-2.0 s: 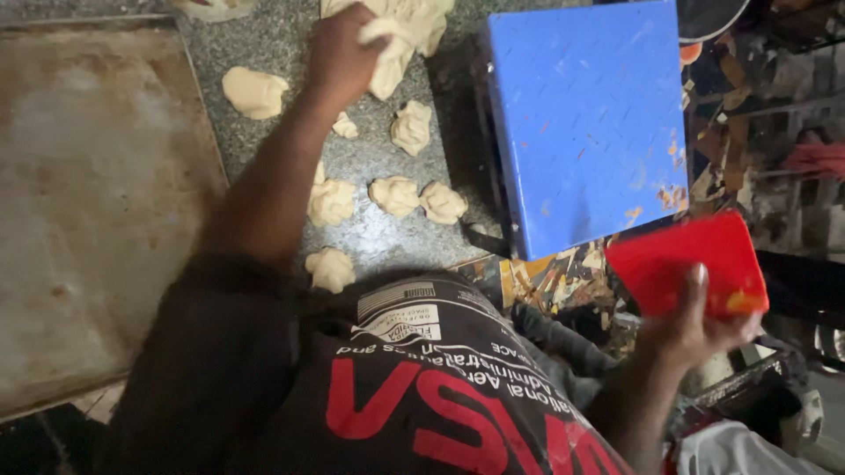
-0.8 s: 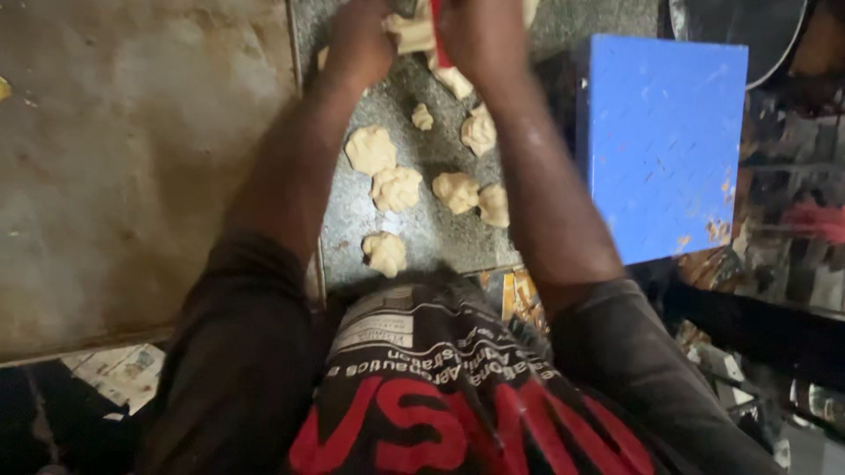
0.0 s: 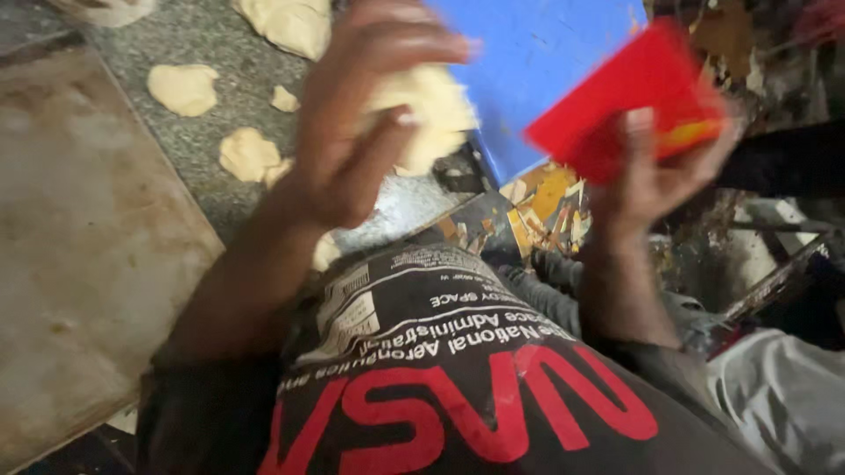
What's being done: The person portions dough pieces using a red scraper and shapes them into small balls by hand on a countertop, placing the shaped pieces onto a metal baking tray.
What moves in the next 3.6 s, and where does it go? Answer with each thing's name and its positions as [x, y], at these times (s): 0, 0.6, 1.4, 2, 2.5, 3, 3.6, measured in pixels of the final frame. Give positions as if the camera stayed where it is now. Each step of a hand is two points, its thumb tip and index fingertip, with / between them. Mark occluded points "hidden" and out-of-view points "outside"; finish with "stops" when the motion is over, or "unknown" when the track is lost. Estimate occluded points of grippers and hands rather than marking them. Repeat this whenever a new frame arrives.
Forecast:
red plastic scraper: [623, 106] [738, 185] [711, 156] [607, 74] [293, 57] [418, 62] [694, 190]
large dough mass: [288, 20] [288, 20] [302, 45] [311, 61] [312, 44] stops
dough piece: [420, 116] [510, 94] stops
left hand: [406, 97]/[432, 43] [376, 95]/[374, 89] [231, 122]/[227, 114] [302, 67]/[296, 55] [282, 71]/[280, 62] [301, 84]/[284, 59] [243, 43]/[217, 13]
right hand: [627, 117]/[670, 104] [756, 190]/[793, 193] [727, 168]/[775, 169] [636, 97]/[684, 66] [280, 52]/[282, 32] [411, 47]/[427, 41] [711, 198]/[733, 198]

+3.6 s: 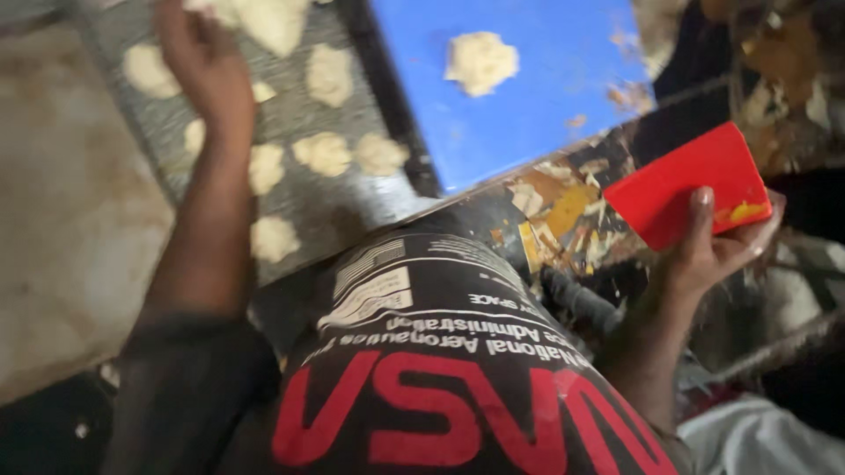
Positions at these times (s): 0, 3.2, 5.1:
red plastic scraper: [687, 185] [320, 48] [646, 139]
dough piece: [481, 62] [481, 62] [346, 66]
left hand: [211, 13]/outside [244, 80]/[246, 66] [377, 127]/[378, 69]
right hand: [703, 194]/[731, 196] [343, 27]/[362, 3] [674, 147]/[717, 137]

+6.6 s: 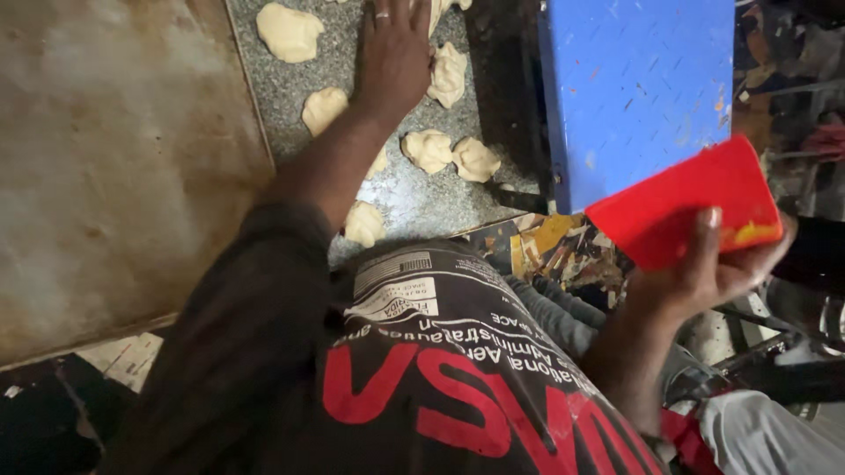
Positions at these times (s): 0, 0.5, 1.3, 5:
red plastic scraper: [684, 205] [712, 195] [758, 180] hidden
large dough mass: [444, 8] outside [409, 3] [409, 3]
dough piece: hidden [386, 21] [625, 97] [391, 92]
left hand: [427, 40]/outside [380, 43]/[380, 8] [548, 83]/[585, 22] [368, 13]/outside

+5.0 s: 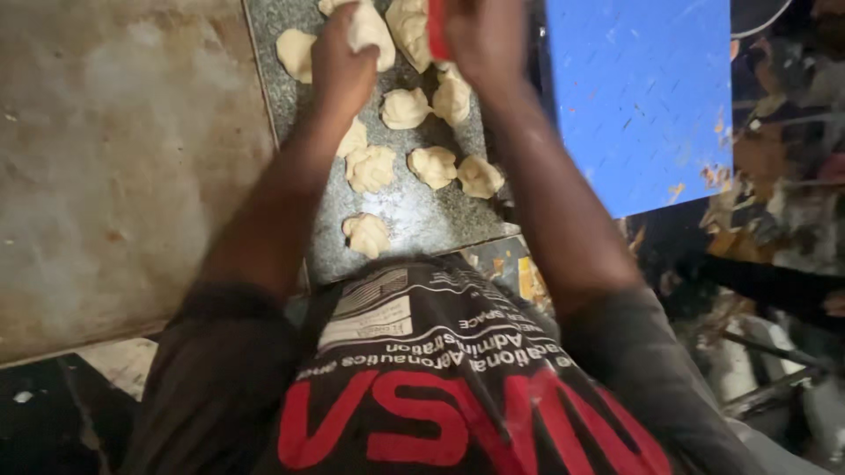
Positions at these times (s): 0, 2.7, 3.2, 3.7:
red plastic scraper: hidden [724, 203] [556, 112] [418, 37]
large dough mass: [412, 29] [421, 50] [434, 40] [480, 9]
left hand: [376, 38]/[356, 1] [389, 61]/[382, 50] [403, 46]/[391, 33] [387, 54]/[397, 18]

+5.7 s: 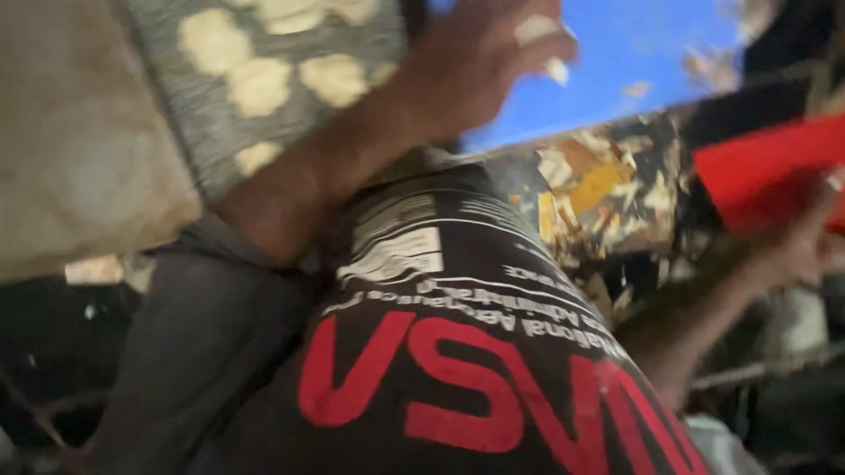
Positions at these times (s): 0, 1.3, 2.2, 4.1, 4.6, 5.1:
red plastic scraper: [772, 172] hidden [784, 168] [755, 161] outside outside
dough piece: [541, 40] [392, 129] stops
dough piece: hidden outside [464, 32] [629, 66] [629, 66] hidden
left hand: [541, 59]/[569, 42] outside [506, 18]/outside outside outside outside
right hand: [834, 184]/[840, 194] outside [799, 189]/outside [775, 153]/[796, 143] outside outside

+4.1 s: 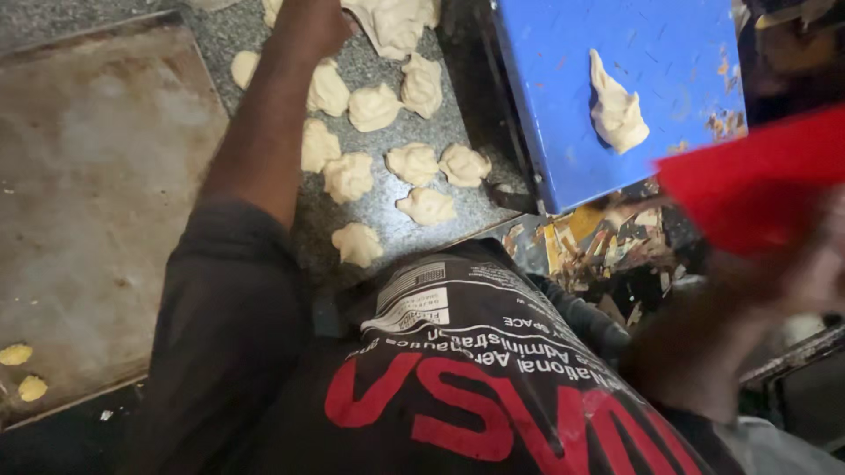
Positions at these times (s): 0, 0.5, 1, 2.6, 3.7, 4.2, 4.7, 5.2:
red plastic scraper: [753, 178] [347, 11] [626, 64] [737, 177] [708, 156] [664, 178] outside outside
large dough mass: [396, 22] outside hidden hidden hidden hidden outside outside
dough piece: [615, 112] [615, 112] hidden [428, 94] [201, 185] stops
dough piece: hidden hidden hidden hidden hidden hidden [384, 18] [372, 2]
left hand: [355, 25]/[337, 5] [327, 15]/[327, 11] outside [458, 130]/[411, 63] [286, 146]/[262, 128] unknown
right hand: [769, 170]/[786, 158] outside [663, 49]/[723, 21] [792, 191]/[784, 186] [751, 152]/[770, 150] [696, 170]/[731, 171] outside outside

